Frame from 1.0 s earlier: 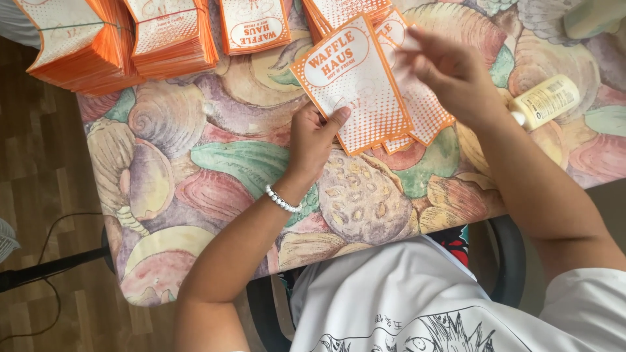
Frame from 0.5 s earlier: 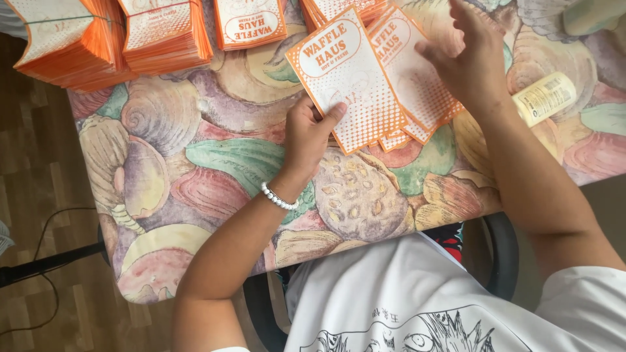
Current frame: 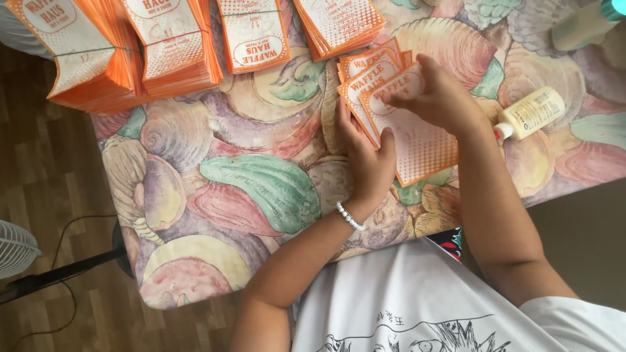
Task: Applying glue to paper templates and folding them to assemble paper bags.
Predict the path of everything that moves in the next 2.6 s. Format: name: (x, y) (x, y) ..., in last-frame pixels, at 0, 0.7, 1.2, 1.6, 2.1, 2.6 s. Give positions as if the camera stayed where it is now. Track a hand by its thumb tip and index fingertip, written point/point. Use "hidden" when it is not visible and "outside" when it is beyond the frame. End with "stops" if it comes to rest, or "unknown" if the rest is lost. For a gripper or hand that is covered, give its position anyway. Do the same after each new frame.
stack of Waffle Haus paper bags: (396, 110) (428, 71) (433, 80) (439, 93) (422, 51) (484, 40)
left hand: (384, 133)/(340, 102) (394, 83)/(359, 33) (407, 113)/(394, 82) (410, 115)/(405, 109) (434, 78)/(421, 71) (448, 42)/(448, 22)
right hand: (385, 102)/(412, 65) (423, 85)/(470, 15) (424, 108)/(439, 66) (420, 119)/(425, 69) (450, 94)/(452, 86) (514, 45)/(518, 38)

